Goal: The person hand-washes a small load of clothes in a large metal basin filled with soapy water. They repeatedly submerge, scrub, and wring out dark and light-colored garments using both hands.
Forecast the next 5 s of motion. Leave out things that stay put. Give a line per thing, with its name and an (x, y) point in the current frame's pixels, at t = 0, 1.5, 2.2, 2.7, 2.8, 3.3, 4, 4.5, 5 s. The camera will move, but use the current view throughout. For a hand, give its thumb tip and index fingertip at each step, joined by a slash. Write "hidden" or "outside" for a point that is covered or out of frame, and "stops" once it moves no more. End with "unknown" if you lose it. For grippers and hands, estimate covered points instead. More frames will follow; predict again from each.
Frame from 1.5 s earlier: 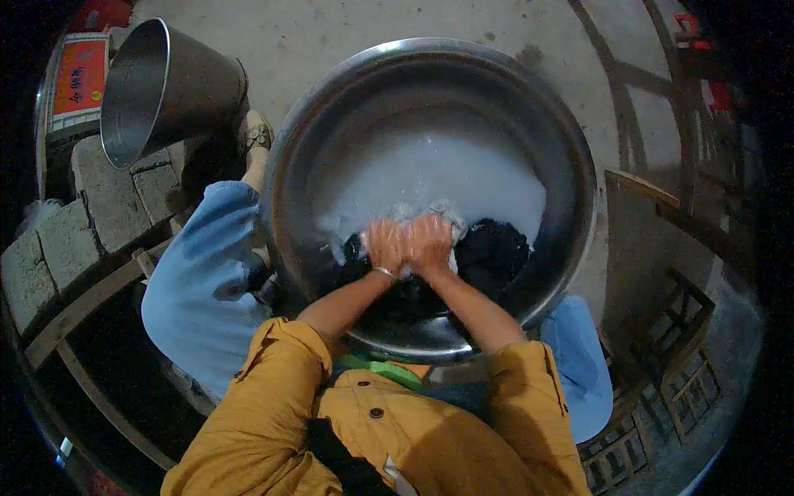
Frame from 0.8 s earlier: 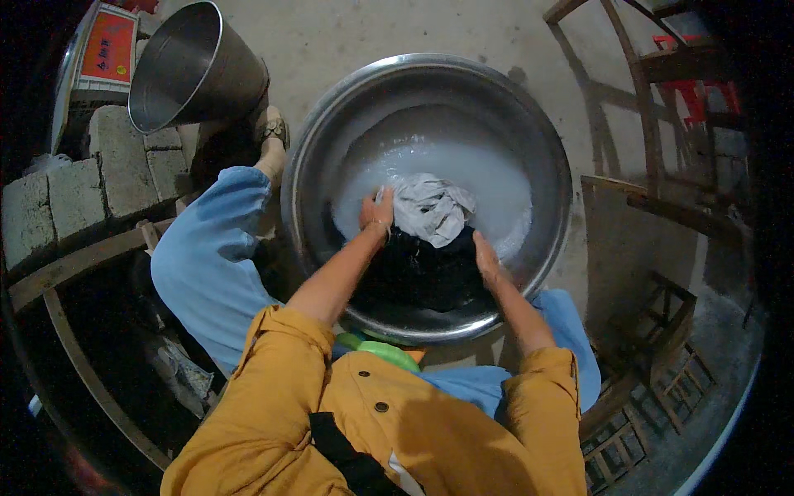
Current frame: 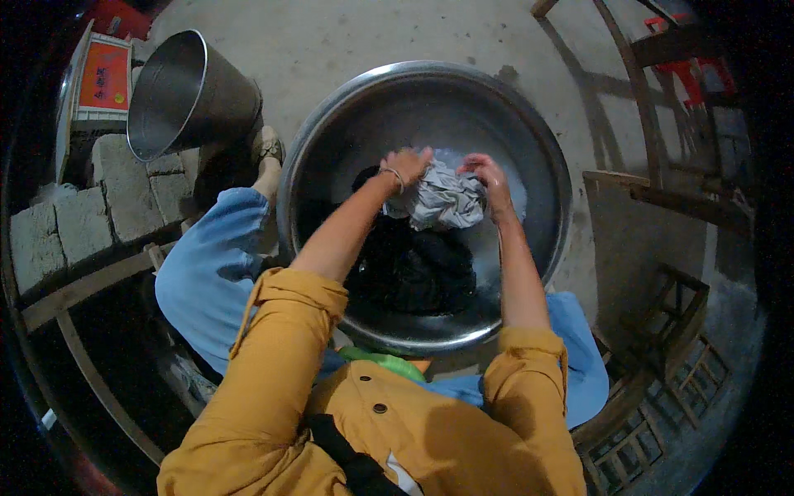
light grey striped garment with yellow patch: (443, 196) (420, 225) (433, 193) (422, 232) (422, 225) (433, 193) (420, 237) (444, 189) (431, 229)
left hand: (434, 155)/(418, 158) (421, 249)/(414, 243) (441, 168)/(429, 162) (409, 270)/(404, 266) (408, 254)/(401, 249) (432, 163)/(427, 164) (415, 250)/(410, 248) (441, 184)/(432, 189) (443, 248)/(438, 239)
right hand: (477, 167)/(467, 160) (432, 241)/(436, 244) (445, 160)/(451, 164) (424, 259)/(430, 259) (421, 248)/(427, 248) (431, 152)/(438, 143) (424, 248)/(429, 252) (475, 147)/(474, 157) (445, 249)/(450, 245)

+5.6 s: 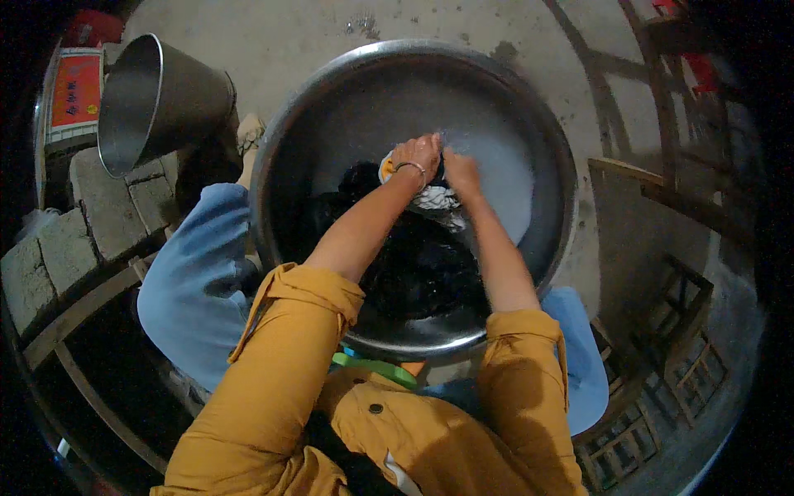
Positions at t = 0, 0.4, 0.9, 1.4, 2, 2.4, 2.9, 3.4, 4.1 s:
light grey striped garment with yellow patch: (428, 188) (421, 209) (422, 229) (429, 184) (414, 232) (427, 197) (459, 207) (440, 264) (434, 296)
black garment: (424, 270) (424, 270) (424, 270) (424, 270) (424, 270) (424, 270) (393, 287) (399, 218) (425, 191)
dark navy garment: (341, 201) (341, 201) (341, 201) (341, 201) (341, 201) (341, 201) (333, 243) (352, 319) (340, 351)
left hand: (443, 144)/(430, 152) (421, 202)/(416, 195) (411, 238)/(408, 223) (445, 181)/(430, 172) (409, 256)/(404, 246) (439, 166)/(431, 163) (368, 255)/(320, 229) (404, 175)/(410, 164) (354, 137)/(357, 89)
right hand: (448, 148)/(452, 159) (434, 204)/(437, 197) (419, 237)/(427, 233) (460, 137)/(472, 136) (422, 248)/(425, 246) (434, 150)/(442, 146) (481, 212)/(494, 215) (452, 242)/(466, 225) (525, 190)/(545, 135)

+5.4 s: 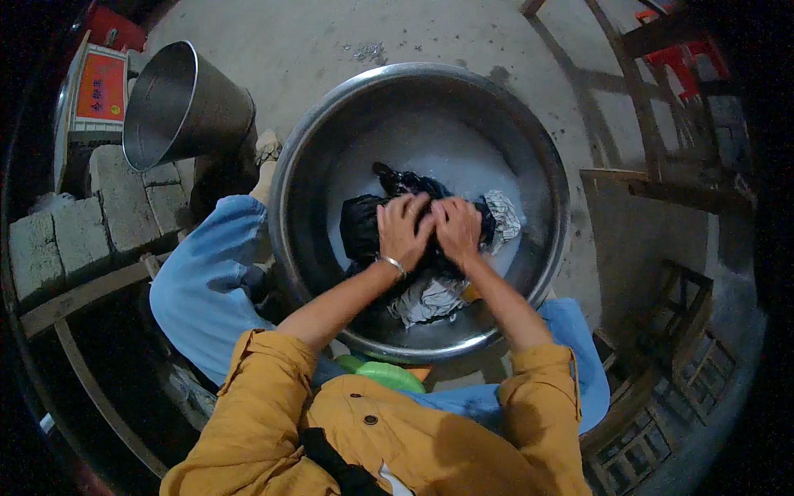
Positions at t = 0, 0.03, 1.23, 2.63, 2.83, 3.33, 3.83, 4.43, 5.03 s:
black garment: (422, 229) (423, 223) (411, 220) (395, 215) (402, 209) (422, 238) (391, 237) (389, 217) (391, 232)
dark navy garment: (362, 227) (364, 224) (349, 237) (353, 217) (357, 205) (362, 225) (349, 235) (356, 214) (348, 229)
left hand: (431, 223)/(425, 201) (433, 231)/(428, 209) (401, 268)/(395, 247) (412, 236)/(410, 234) (422, 193)/(418, 195) (436, 197)/(430, 187) (416, 242)/(413, 231) (429, 215)/(425, 212) (423, 242)/(422, 230)
right hand: (438, 210)/(441, 206) (442, 219)/(444, 211) (412, 265)/(418, 250) (418, 241)/(422, 235) (425, 193)/(429, 199) (482, 248)/(495, 246) (420, 233)/(427, 218) (427, 204)/(438, 205) (436, 249)/(439, 239)

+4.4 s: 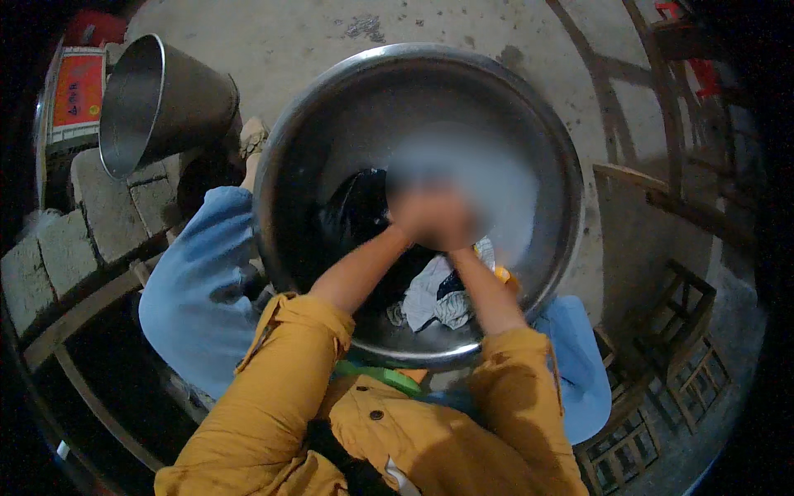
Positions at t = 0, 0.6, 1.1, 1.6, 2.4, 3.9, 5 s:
black garment: (391, 223) (398, 233) (399, 224) (421, 234) (415, 225) (444, 226) (431, 229)
dark navy garment: (354, 211) (347, 226) (354, 210) (349, 216) (358, 217) (358, 205) (348, 218)
left hand: (433, 203)/(428, 200) (427, 240)/(426, 225) (428, 204)/(424, 203) (450, 180)/(454, 153) (442, 225)/(435, 214) (468, 178)/(468, 161) (424, 189)/(416, 173)
right hand: (431, 193)/(443, 193) (441, 246)/(444, 234) (438, 203)/(440, 203) (456, 193)/(464, 182) (448, 212)/(453, 217) (488, 159)/(494, 156) (471, 179)/(485, 177)

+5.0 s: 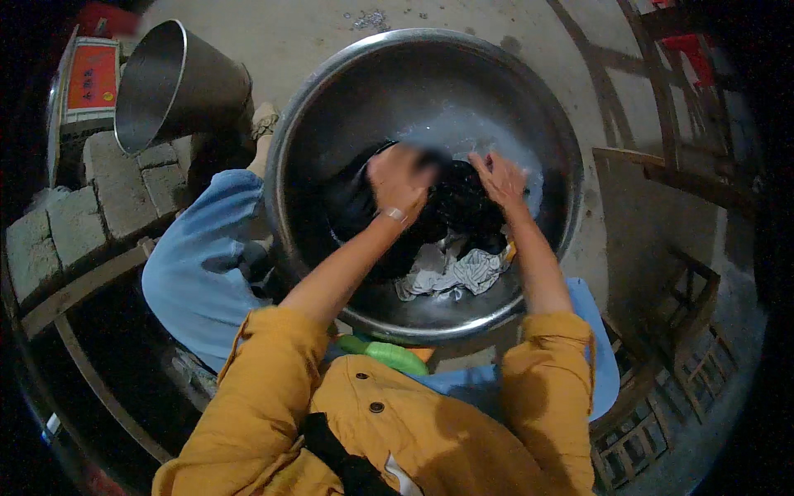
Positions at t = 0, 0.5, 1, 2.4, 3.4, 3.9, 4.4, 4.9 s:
light grey striped garment with yellow patch: (455, 270) (410, 283) (357, 224) stops
black garment: (434, 208) (439, 210) (454, 219) (450, 173) (445, 232) (461, 238) (453, 251) (461, 266)
dark navy garment: (354, 198) (390, 154) (393, 163) (377, 130) (373, 159) stops
left hand: (427, 167)/(419, 152) (410, 175)/(396, 137) (439, 279)/(452, 262) (395, 157)/(396, 140) (436, 241)/(432, 227) (464, 167)/(456, 172) (449, 215)/(447, 199) (451, 226)/(452, 216)
right hand: (473, 160)/(486, 159) (468, 242)/(453, 250) (459, 257)/(465, 247) (501, 187)/(515, 177) (443, 241)/(451, 228) (469, 166)/(471, 173) (462, 205)/(466, 206) (462, 219)/(463, 222)

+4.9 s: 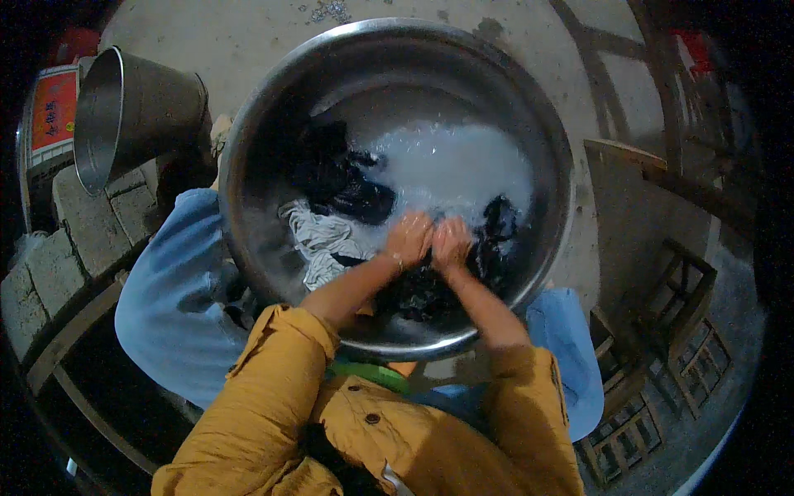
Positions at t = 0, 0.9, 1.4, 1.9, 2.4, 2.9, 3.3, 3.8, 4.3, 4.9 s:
black garment: (440, 273) (428, 254) (434, 245) (430, 264) (429, 249) (441, 260) (438, 265) (436, 258) (437, 271) (430, 271)
left hand: (429, 231)/(429, 219) (410, 259)/(410, 246) (444, 175)/(435, 175) (425, 242)/(426, 228) (423, 221)/(413, 224) (461, 215)/(461, 199) (415, 271)/(420, 254) (431, 180)/(427, 182) (430, 233)/(427, 215) (431, 216)/(427, 207)
right hand: (440, 225)/(441, 226) (421, 248)/(423, 245) (457, 165)/(458, 174) (436, 242)/(438, 235) (431, 212)/(434, 215) (438, 189)/(446, 176) (424, 264)/(429, 259) (442, 180)/(448, 181) (433, 225)/(436, 215) (433, 205)/(436, 210)

